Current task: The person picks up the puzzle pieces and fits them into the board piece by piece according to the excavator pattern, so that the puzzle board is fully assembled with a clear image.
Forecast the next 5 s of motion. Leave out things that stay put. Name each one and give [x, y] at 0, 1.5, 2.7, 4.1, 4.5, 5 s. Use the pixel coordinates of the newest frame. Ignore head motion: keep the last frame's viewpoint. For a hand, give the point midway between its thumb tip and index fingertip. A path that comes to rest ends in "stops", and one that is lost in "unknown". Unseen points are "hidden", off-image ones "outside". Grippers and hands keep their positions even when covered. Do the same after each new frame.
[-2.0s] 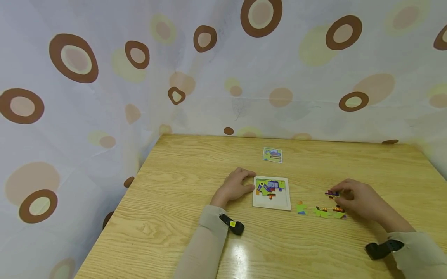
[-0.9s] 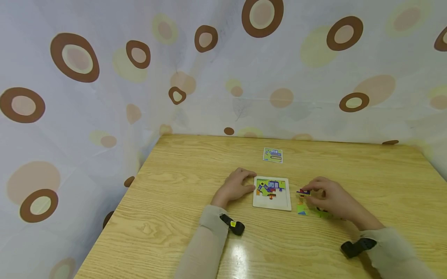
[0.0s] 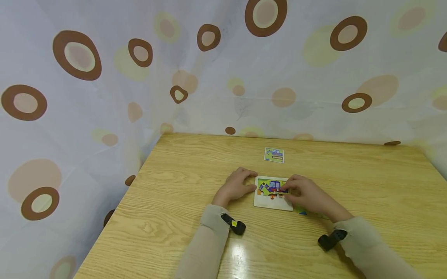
green and blue puzzle piece: [303, 212] [303, 212] [303, 212] [302, 210] [299, 207] [287, 203]
right hand: [285, 192] [281, 191] [297, 193] [303, 207] [300, 202] [289, 200]

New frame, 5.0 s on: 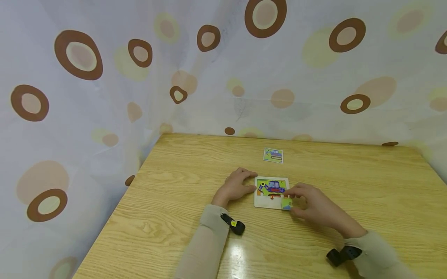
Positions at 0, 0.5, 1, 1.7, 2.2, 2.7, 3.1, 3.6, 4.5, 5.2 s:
green and blue puzzle piece: [286, 203] [272, 201] [263, 200] stops
right hand: [289, 200] [275, 198] [266, 199] [265, 198] [265, 198] [266, 197] [270, 194] [284, 195] [309, 202] [317, 209]

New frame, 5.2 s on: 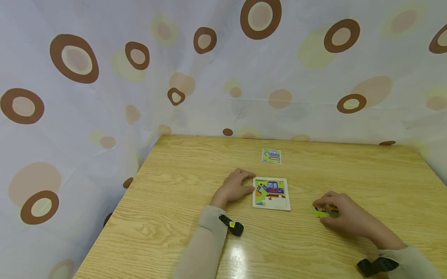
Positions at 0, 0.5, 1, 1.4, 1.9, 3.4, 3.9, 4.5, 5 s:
green and black puzzle piece: [321, 212] [319, 212] [311, 206] [300, 205] [289, 202] [270, 200] stops
right hand: [315, 209] [315, 210] [308, 205] [298, 204] [287, 201] [271, 199] [270, 199] [271, 198] [284, 197]

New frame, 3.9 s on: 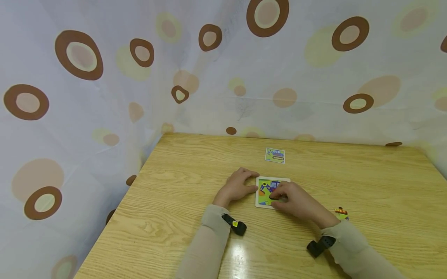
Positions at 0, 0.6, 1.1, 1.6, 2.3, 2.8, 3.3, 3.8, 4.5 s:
green and orange puzzle piece: [342, 214] [342, 214] [342, 214] [342, 214] [342, 214] [342, 215] [338, 216] [322, 210] [292, 204]
right hand: [274, 199] [274, 198] [287, 198] [302, 202] [325, 208] [335, 212] [333, 212] [319, 207] [293, 203]

